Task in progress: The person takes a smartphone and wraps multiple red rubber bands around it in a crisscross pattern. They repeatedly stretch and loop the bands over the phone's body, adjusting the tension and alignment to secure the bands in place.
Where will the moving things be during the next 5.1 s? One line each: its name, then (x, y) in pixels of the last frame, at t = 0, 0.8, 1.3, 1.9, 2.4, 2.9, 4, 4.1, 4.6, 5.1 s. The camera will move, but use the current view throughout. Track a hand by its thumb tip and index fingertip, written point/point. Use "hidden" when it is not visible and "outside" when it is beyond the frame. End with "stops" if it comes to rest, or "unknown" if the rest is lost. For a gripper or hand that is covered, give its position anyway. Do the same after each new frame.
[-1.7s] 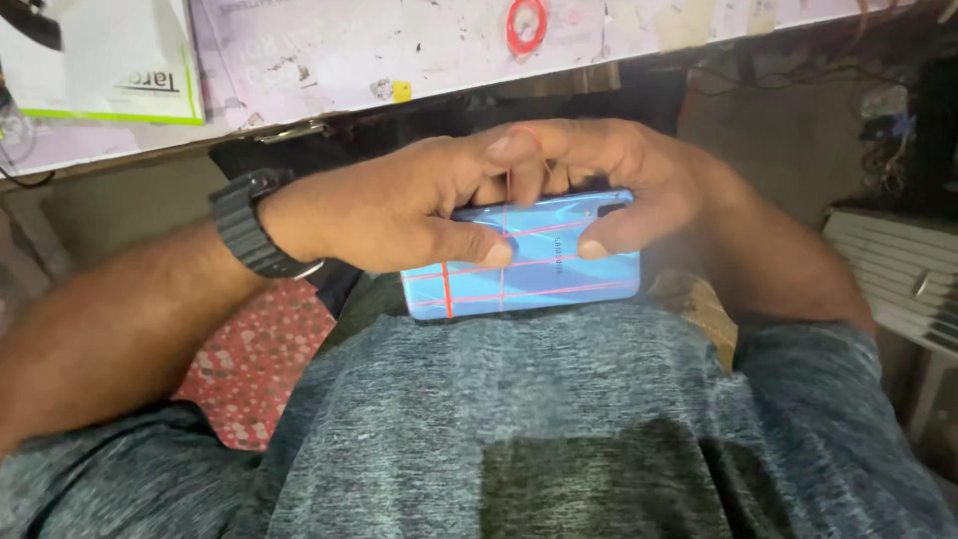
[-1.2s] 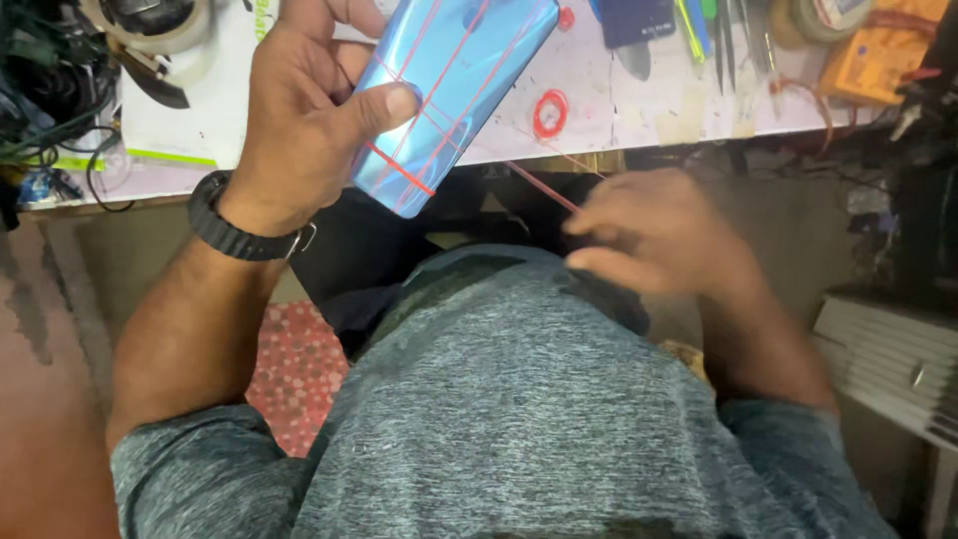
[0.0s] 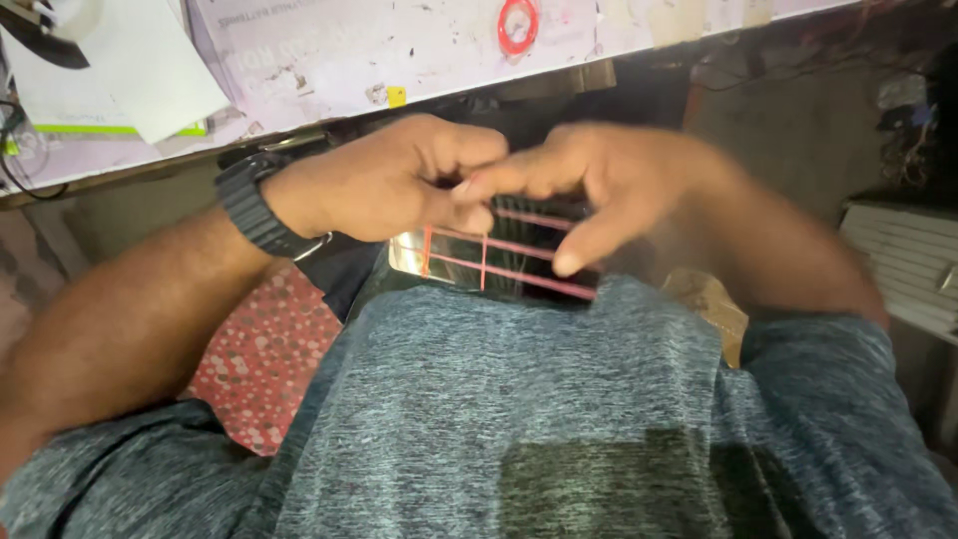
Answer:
blue smartphone: (497, 247) (445, 13) (440, 72) outside outside outside outside outside outside (465, 67)
red rubber band: (485, 258) (443, 66) (423, 109) (346, 8) (391, 6) hidden outside outside (398, 22) (437, 109)
red rubber band: outside outside outside outside outside outside hidden hidden outside (466, 61)
left hand: (487, 223)/(468, 201) (392, 29)/(360, 22) (398, 69)/(407, 80) (326, 2)/outside outside outside (416, 1)/outside (407, 3)/outside outside (424, 88)/(422, 16)
right hand: (561, 255)/(473, 185) (498, 94)/(544, 74) (452, 128)/(446, 99) (522, 6)/outside outside outside outside outside (497, 5)/outside (504, 115)/(496, 79)

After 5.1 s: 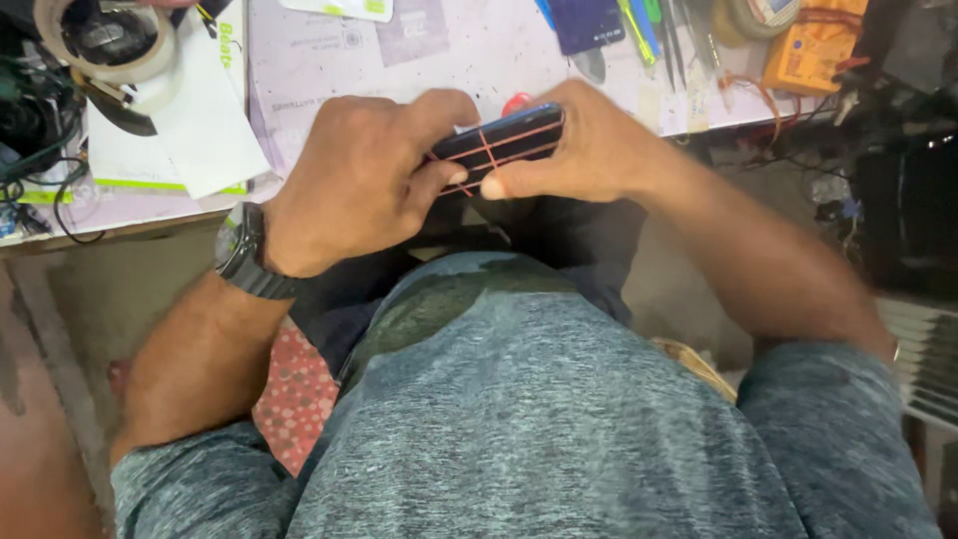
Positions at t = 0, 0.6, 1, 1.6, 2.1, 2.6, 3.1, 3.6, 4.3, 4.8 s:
blue smartphone: (482, 153) (387, 75) (537, 187) (486, 292) (425, 171) (500, 212) (486, 286) (473, 184) (444, 236) (393, 253)
red rubber band: (458, 183) (377, 114) (422, 200) (477, 308) (416, 207) (499, 182) (474, 302) (459, 218) (440, 260) (390, 276)
red rubber band: (488, 148) (486, 163) (558, 230) (508, 274) (469, 196) (532, 212) (507, 275) (479, 183) (441, 225) (378, 244)
left hand: (451, 167)/(457, 117) (367, 86)/outside (486, 195)/(480, 164) (487, 294)/(505, 231) (410, 169)/(390, 114) (496, 243)/(505, 227) (497, 273)/(497, 236) (451, 173)/(428, 162) (419, 202)/(457, 188) (362, 234)/(387, 207)
right hand: (510, 190)/(503, 163) (570, 287)/(588, 274) (732, 211)/(592, 151) (546, 301)/(492, 214) (544, 288)/(539, 252) (603, 235)/(531, 172) (538, 285)/(483, 228) (518, 229)/(528, 204) (456, 246)/(475, 138) (411, 258)/(393, 165)

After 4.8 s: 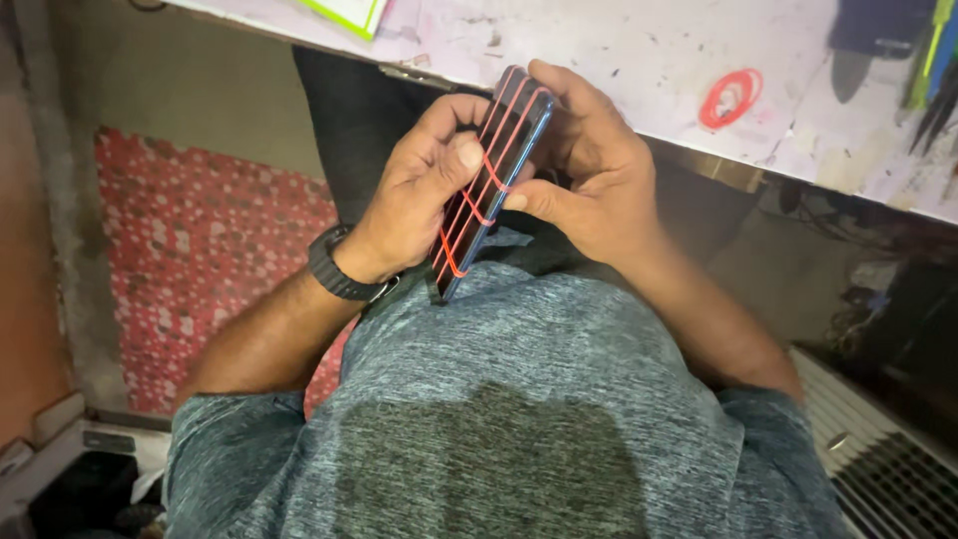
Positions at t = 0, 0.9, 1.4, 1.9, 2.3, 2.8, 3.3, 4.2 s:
blue smartphone: (491, 183) (470, 178) (480, 172) (475, 180) (473, 190) (472, 198) (501, 133) (507, 55)
red rubber band: (476, 208) (459, 203) (474, 213) (468, 219) (464, 222) (462, 224) (497, 165) (529, 87)
red rubber band: (493, 174) (478, 173) (492, 186) (482, 188) (481, 188) (477, 189) (507, 111) (521, 18)
left hand: (469, 145)/(503, 119) (465, 154)/(478, 131) (479, 171)/(494, 130) (473, 173)/(503, 142) (468, 166)/(523, 137) (462, 165)/(533, 136) (472, 130)/(480, 70) (518, 51)/outside
right hand: (509, 200)/(546, 74) (498, 171)/(508, 113) (504, 196)/(508, 139) (504, 188)/(501, 135) (508, 182)/(511, 109) (495, 196)/(519, 99) (532, 149)/(562, 40) (711, 66)/(723, 44)

